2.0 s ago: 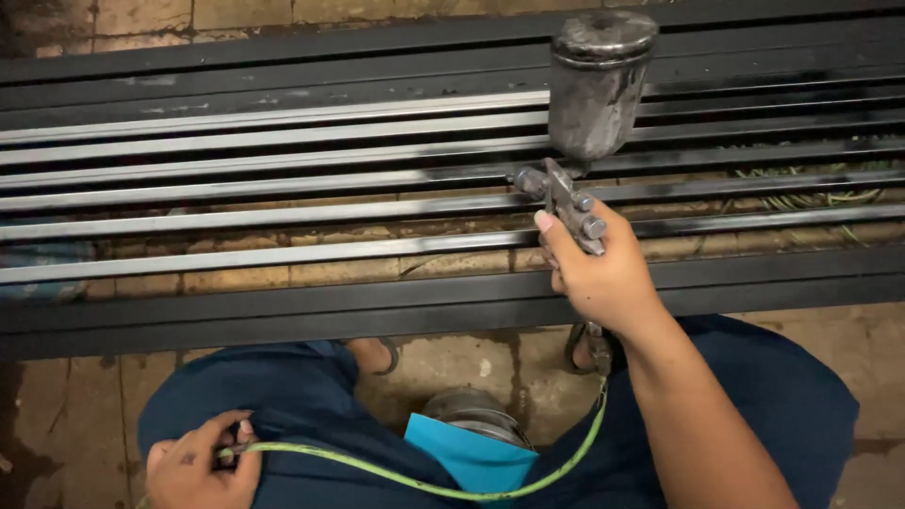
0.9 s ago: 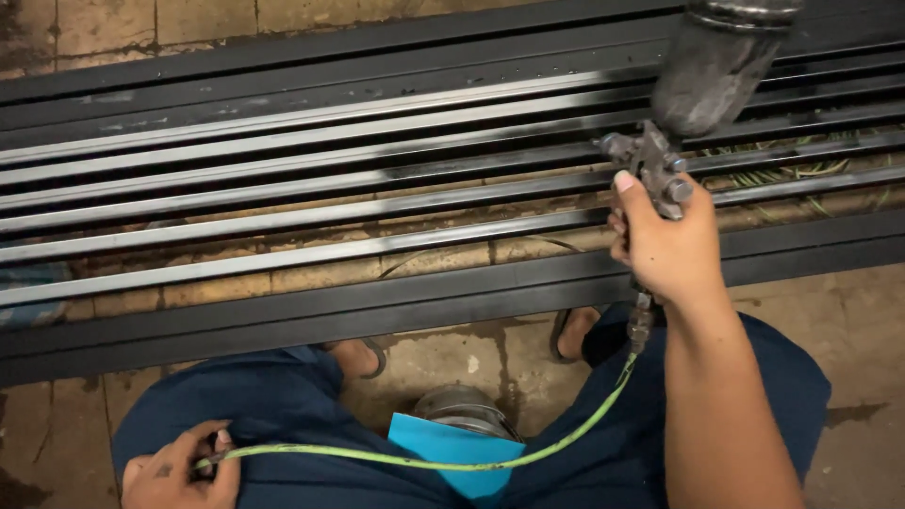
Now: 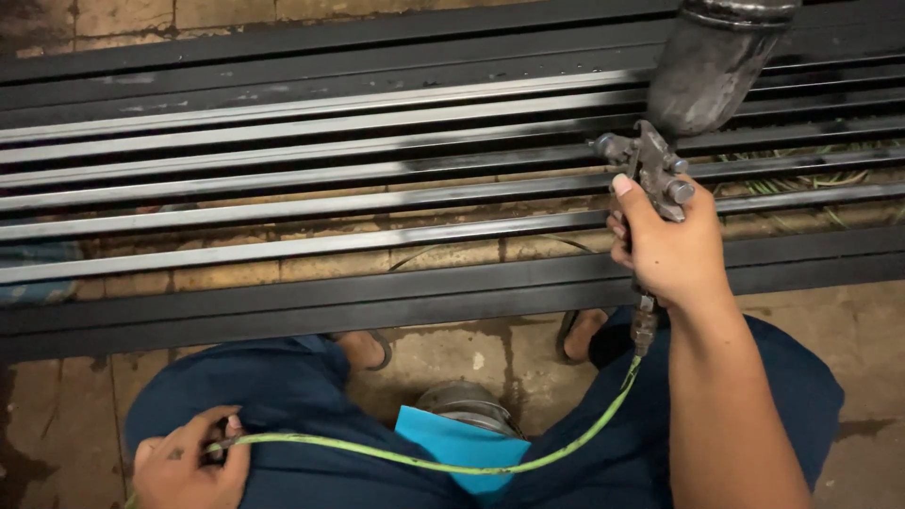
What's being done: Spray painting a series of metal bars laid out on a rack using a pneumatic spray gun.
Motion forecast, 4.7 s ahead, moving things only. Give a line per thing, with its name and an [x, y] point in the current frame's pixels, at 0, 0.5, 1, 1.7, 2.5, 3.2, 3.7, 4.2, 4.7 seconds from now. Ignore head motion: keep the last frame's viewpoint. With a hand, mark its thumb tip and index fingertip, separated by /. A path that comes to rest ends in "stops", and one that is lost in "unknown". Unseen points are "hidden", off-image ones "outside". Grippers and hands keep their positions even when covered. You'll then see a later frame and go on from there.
metal spray gun with paint cup: [662, 150] [612, 150] [555, 154] [512, 160] [568, 168] [646, 161] [704, 152] [624, 140] [553, 139]
green air hose: [455, 469] [445, 473] [432, 480] [429, 485] [439, 485] [448, 470] [463, 472] [447, 492] [435, 503]
right hand: [622, 177]/[626, 194] [579, 180]/[587, 197] [528, 185]/[540, 213] [489, 194]/[503, 219] [541, 199]/[555, 221] [610, 183]/[619, 210] [660, 171]/[666, 195] [587, 167]/[610, 198] [525, 167]/[544, 193]

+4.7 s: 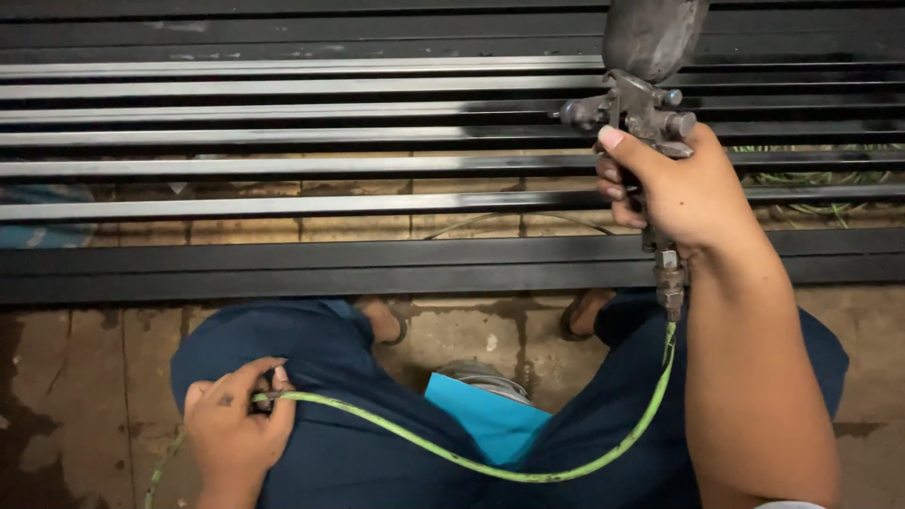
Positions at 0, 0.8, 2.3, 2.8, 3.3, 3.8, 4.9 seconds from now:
metal spray gun with paint cup: [639, 105] [760, 109] [681, 85] [615, 59] [639, 60] [717, 66] [789, 72]
green air hose: [470, 464] [492, 438] [503, 452] [495, 456] [498, 453] [518, 444] [530, 434]
left hand: [281, 371]/[280, 367] [287, 367]/[288, 375] [318, 392]/[304, 374] [309, 376]/[302, 370] [294, 370]/[297, 371] [294, 366]/[300, 369] [288, 365]/[295, 364]
right hand: [606, 131]/[622, 158] [718, 132]/[702, 130] [648, 99]/[658, 121] [585, 78]/[596, 101] [611, 82]/[624, 105] [682, 85]/[717, 84] [747, 89]/[758, 103]

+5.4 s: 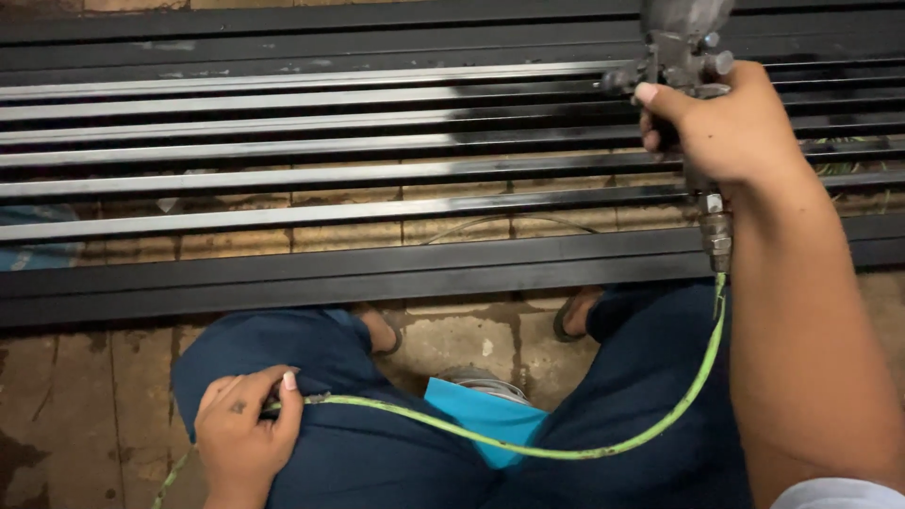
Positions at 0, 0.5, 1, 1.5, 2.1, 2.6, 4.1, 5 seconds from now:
metal spray gun with paint cup: [677, 62] [602, 54] [638, 69] [731, 76] [839, 60] [800, 36] [596, 36] [704, 46]
green air hose: [518, 448] [496, 462] [497, 459] [524, 444] [530, 398] [538, 403] [490, 451] [516, 434]
left hand: [288, 375]/[295, 377] [286, 378]/[294, 377] [286, 377]/[295, 379] [290, 373]/[294, 375] [271, 377]/[277, 389] [276, 372]/[283, 379] stops
right hand: [642, 87]/[655, 108] [574, 83]/[586, 105] [608, 94]/[619, 120] [693, 94]/[701, 113] [794, 74]/[817, 76] [760, 55]/[789, 57] [567, 63]/[571, 67] [674, 67]/[699, 64]

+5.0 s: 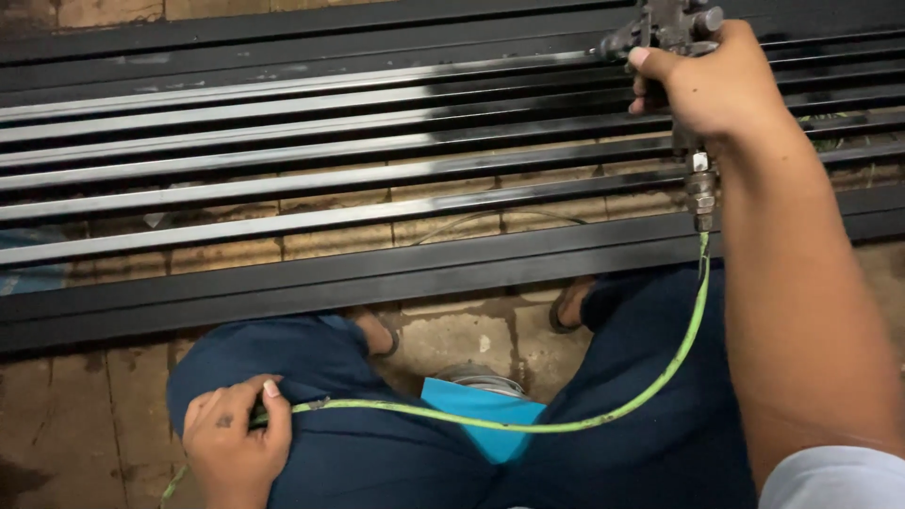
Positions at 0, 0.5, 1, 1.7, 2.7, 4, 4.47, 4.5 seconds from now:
metal spray gun with paint cup: [669, 28] [733, 31] [733, 29] [642, 24] [567, 21] [685, 175] [540, 204] [531, 204]
green air hose: [509, 427] [516, 409] [520, 404] [509, 427] [488, 437] [467, 486] [418, 469] [416, 468]
right hand: [640, 51]/[666, 47] [699, 51]/[720, 54] [703, 46]/[708, 59] [616, 47]/[627, 49] [541, 47]/[552, 25] [640, 202]/[631, 226] [516, 234]/[539, 271] [509, 234]/[533, 271]

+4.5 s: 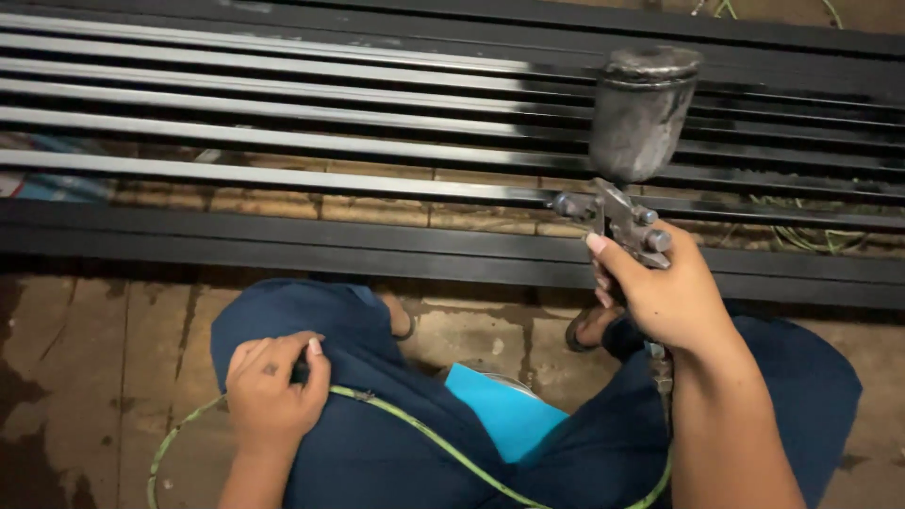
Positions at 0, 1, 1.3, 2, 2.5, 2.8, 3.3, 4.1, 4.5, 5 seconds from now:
metal spray gun with paint cup: [621, 208] [448, 182] [419, 179] [542, 200] [605, 215] [662, 224] [584, 201] [418, 172] [413, 158] [514, 172]
green air hose: [445, 445] [408, 440] [402, 442] [426, 446] [444, 454] [453, 461] [437, 469] [396, 460] [400, 461] [423, 468]
left hand: [310, 343]/[320, 344] [309, 345]/[319, 345] [305, 344]/[317, 347] [310, 345]/[320, 346] [308, 346]/[320, 351] [307, 350]/[316, 348] [295, 371]/[294, 369] [282, 376]/[287, 375] stops
right hand: [591, 233]/[608, 273] [437, 215]/[450, 254] [410, 211]/[423, 247] [525, 233]/[534, 262] [582, 246]/[585, 277] [633, 249]/[641, 274] [561, 234]/[570, 264] [415, 206]/[428, 238] [408, 194]/[417, 217] [499, 207]/[503, 228]

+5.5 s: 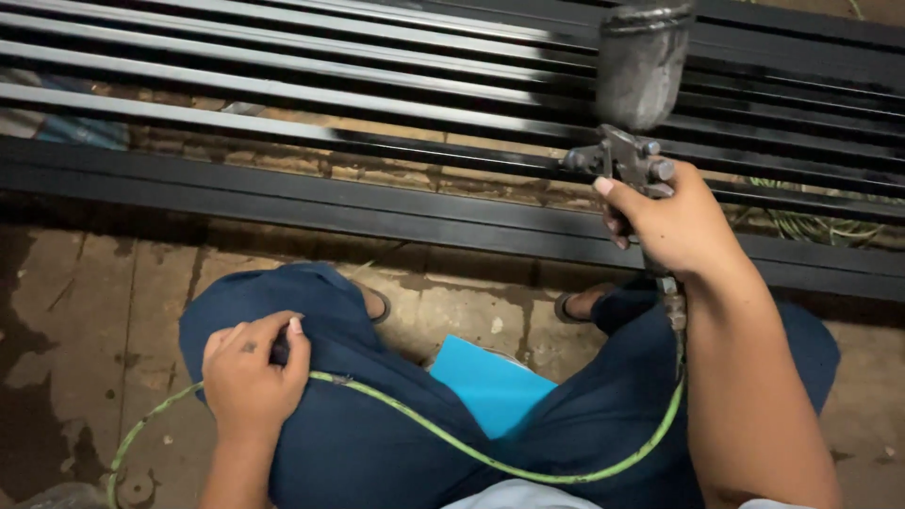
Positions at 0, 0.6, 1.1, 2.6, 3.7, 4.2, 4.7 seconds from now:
metal spray gun with paint cup: [628, 156] [684, 165] [613, 170] [527, 111] [582, 133] [507, 106] [436, 78]
green air hose: [431, 426] [433, 418] [424, 418] [410, 407] [412, 414] [403, 411] [382, 398]
right hand: [599, 178]/[617, 209] [653, 190]/[655, 204] [583, 192]/[592, 235] [503, 134]/[511, 163] [557, 151]/[562, 192] [483, 132]/[489, 161] [419, 102]/[432, 130]

